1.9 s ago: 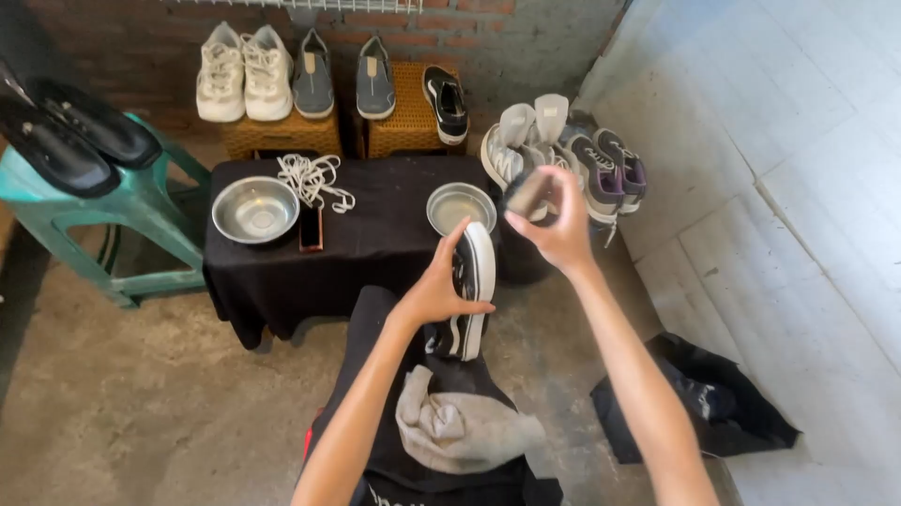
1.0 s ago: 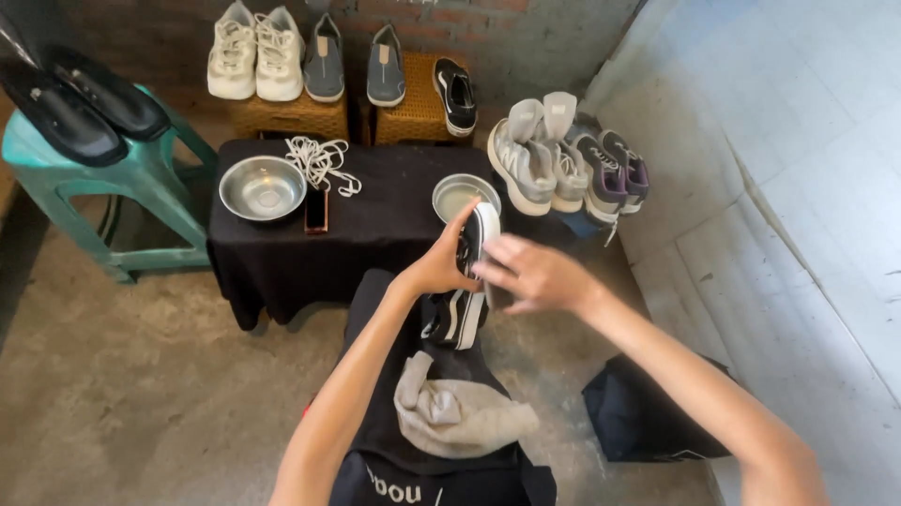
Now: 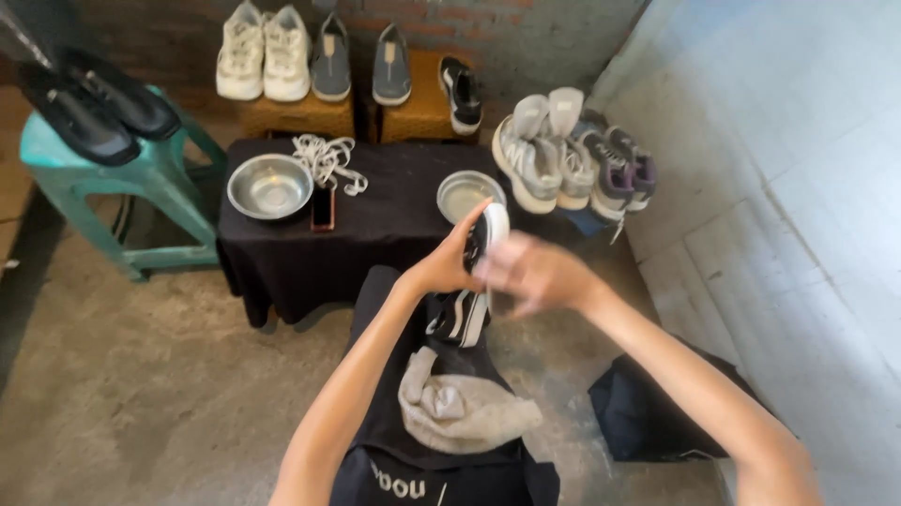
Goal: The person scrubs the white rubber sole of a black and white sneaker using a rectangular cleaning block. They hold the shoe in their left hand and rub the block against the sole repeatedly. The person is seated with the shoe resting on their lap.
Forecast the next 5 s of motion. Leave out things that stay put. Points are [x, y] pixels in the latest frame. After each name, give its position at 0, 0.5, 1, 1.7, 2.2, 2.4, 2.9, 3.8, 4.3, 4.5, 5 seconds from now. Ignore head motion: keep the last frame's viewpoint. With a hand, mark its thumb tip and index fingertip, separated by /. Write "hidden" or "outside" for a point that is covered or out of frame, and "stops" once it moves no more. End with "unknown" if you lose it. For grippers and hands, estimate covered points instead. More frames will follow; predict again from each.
black and white sneaker: [474, 271] [478, 277] [482, 278] [482, 284] [485, 290] [487, 295] [494, 297] [499, 295] [503, 298] [505, 299] [512, 302]
rectangular cleaning block: [500, 285] [512, 268] [524, 272] [508, 310] [513, 316] [521, 307] [512, 335] [539, 284] [553, 258] [543, 281] [545, 273]
left hand: [488, 291]/[491, 194] [494, 300]/[494, 200] [499, 303]/[502, 201] [495, 316]/[504, 215] [497, 327]/[511, 235] [496, 330]/[512, 240] [505, 336]/[520, 245] [524, 330]/[527, 246] [529, 336]/[530, 251] [526, 334]/[529, 257] [536, 341]/[541, 264]
right hand: [492, 305]/[475, 269] [491, 318]/[506, 279] [499, 299]/[525, 240] [492, 334]/[477, 299] [505, 362]/[492, 307] [513, 359]/[520, 310] [502, 377]/[497, 315] [503, 328]/[525, 255] [524, 295]/[538, 221] [525, 321]/[524, 256] [530, 309]/[522, 245]

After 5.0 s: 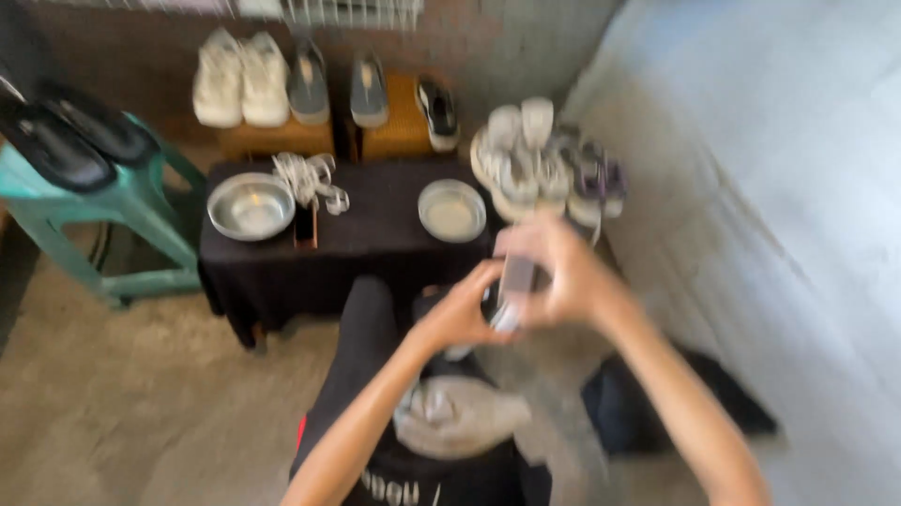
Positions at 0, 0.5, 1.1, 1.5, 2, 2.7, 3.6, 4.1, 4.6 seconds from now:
black and white sneaker: [493, 306] [491, 307] [492, 307] [484, 302] [483, 302] [481, 300] [476, 294] stops
rectangular cleaning block: [521, 275] [524, 269] [542, 279] [511, 324] [508, 326] [513, 312] [519, 287] [501, 308] [518, 274]
left hand: [518, 343]/[519, 268] [515, 344]/[517, 265] [518, 343]/[520, 260] [499, 331]/[509, 249] [498, 328]/[506, 249] [506, 324]/[498, 243] [503, 313]/[493, 235] [500, 312]/[486, 230] [493, 318]/[489, 223]
right hand: [509, 310]/[498, 250] [509, 310]/[502, 240] [507, 313]/[538, 242] [491, 356]/[496, 308] [480, 353]/[495, 292] [475, 335]/[528, 277] [486, 288]/[541, 261] [469, 311]/[516, 280] [487, 296]/[523, 247]

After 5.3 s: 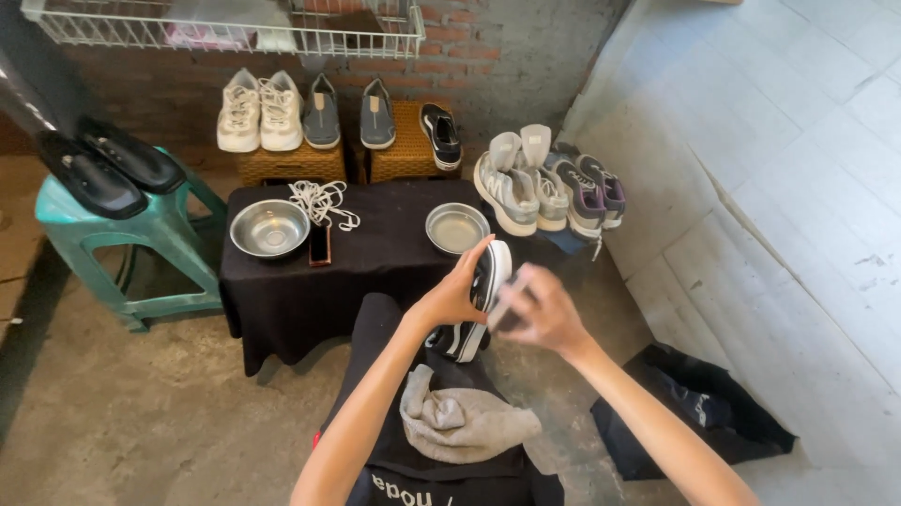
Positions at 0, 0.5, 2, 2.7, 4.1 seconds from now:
rectangular cleaning block: [508, 305] [521, 290] [496, 317] [508, 293] [492, 324]
right hand: [486, 325]/[496, 288] [500, 318]/[512, 266] [489, 338]/[473, 310] [488, 312]/[495, 270] [494, 346]/[475, 318]

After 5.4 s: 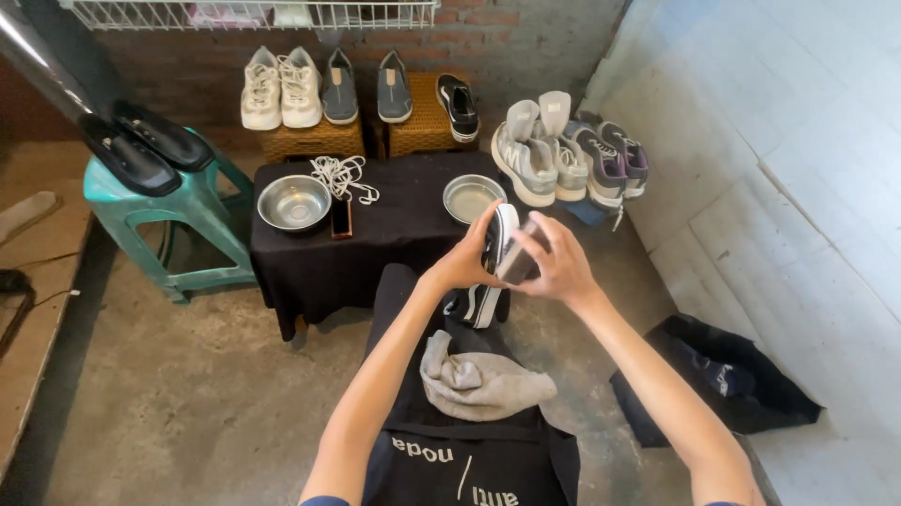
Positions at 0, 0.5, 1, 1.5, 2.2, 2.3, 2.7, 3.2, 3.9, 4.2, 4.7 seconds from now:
rectangular cleaning block: [520, 253] [510, 279] [511, 290] [515, 279] [524, 269] [532, 262] [526, 280] [513, 288] [530, 266] [536, 255] [539, 252]
right hand: [500, 281]/[511, 230] [513, 295]/[491, 265] [507, 308]/[493, 281] [511, 295]/[502, 269] [514, 285]/[510, 254] [510, 284]/[527, 235] [496, 294]/[528, 252] [485, 290]/[522, 265] [500, 262]/[545, 246] [505, 250]/[551, 233] [505, 248]/[552, 233]

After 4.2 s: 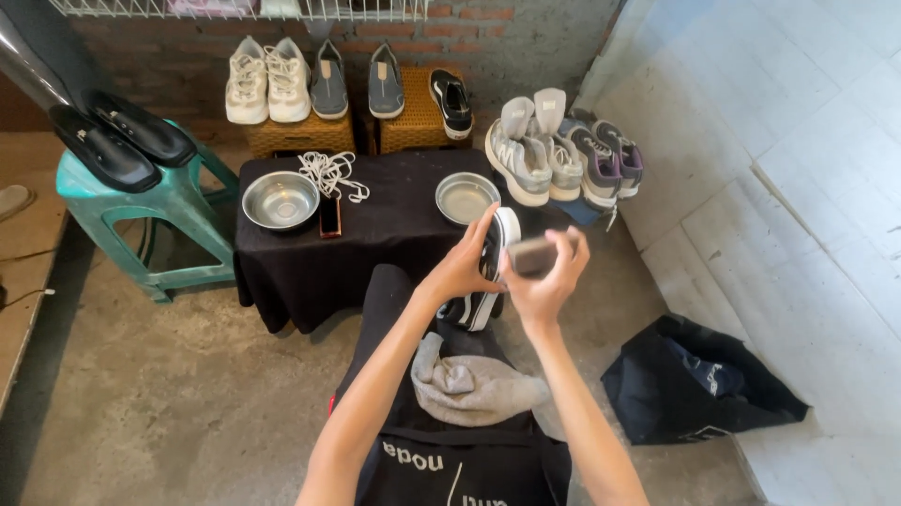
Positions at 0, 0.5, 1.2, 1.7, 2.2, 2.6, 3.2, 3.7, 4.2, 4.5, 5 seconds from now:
rectangular cleaning block: [534, 256] [536, 253] [514, 282] [522, 270] [532, 264] [542, 235] [547, 234] [523, 293] [541, 264] [531, 280] [553, 254]
left hand: [504, 292]/[501, 195] [505, 295]/[499, 199] [499, 291]/[494, 200] [502, 301]/[501, 206] [516, 314]/[518, 230] [518, 313]/[518, 232] [522, 310]/[522, 232] [508, 296]/[509, 215] [512, 305]/[515, 221] [514, 301]/[510, 213] [520, 306]/[518, 220]
right hand: [502, 250]/[550, 234] [502, 248]/[550, 233] [482, 296]/[518, 262] [491, 285]/[526, 247] [499, 299]/[516, 241] [519, 270]/[519, 206] [518, 268]/[527, 208] [495, 321]/[505, 277] [506, 282]/[542, 238] [498, 290]/[531, 259] [519, 246]/[561, 230]

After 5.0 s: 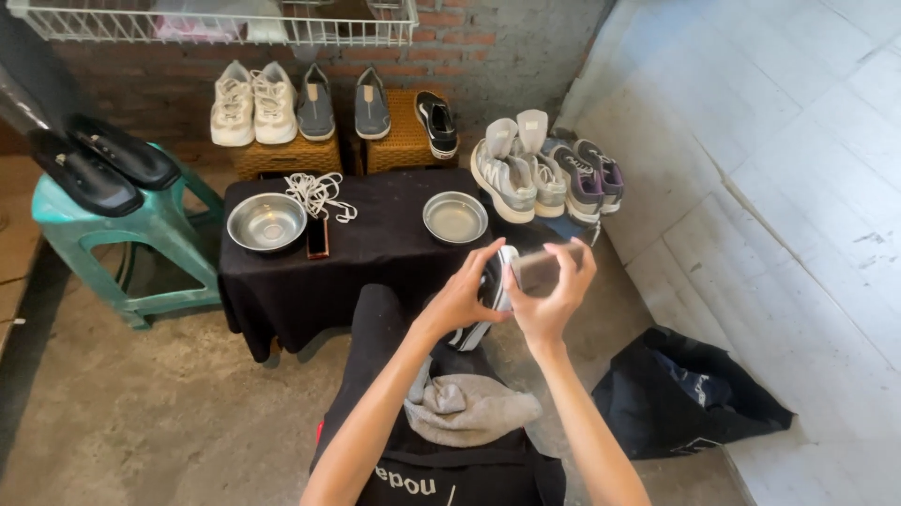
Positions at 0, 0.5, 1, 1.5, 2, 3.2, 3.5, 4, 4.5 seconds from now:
rectangular cleaning block: [541, 271] [524, 284] [532, 254] [533, 243] [523, 270] [509, 300] [531, 267] [525, 279] [521, 294]
left hand: [510, 323]/[506, 239] [507, 326]/[505, 243] [511, 335]/[508, 258] [513, 327]/[511, 247] [506, 322]/[503, 247] [496, 311]/[494, 231] [505, 315]/[498, 234] [504, 314]/[494, 228] [503, 310]/[491, 226]
right hand: [507, 264]/[548, 247] [489, 304]/[512, 255] [508, 285]/[503, 229] [509, 272]/[511, 219] [502, 305]/[497, 243] [480, 320]/[499, 271] [498, 269]/[540, 244] [494, 274]/[536, 256] [489, 293]/[529, 274]

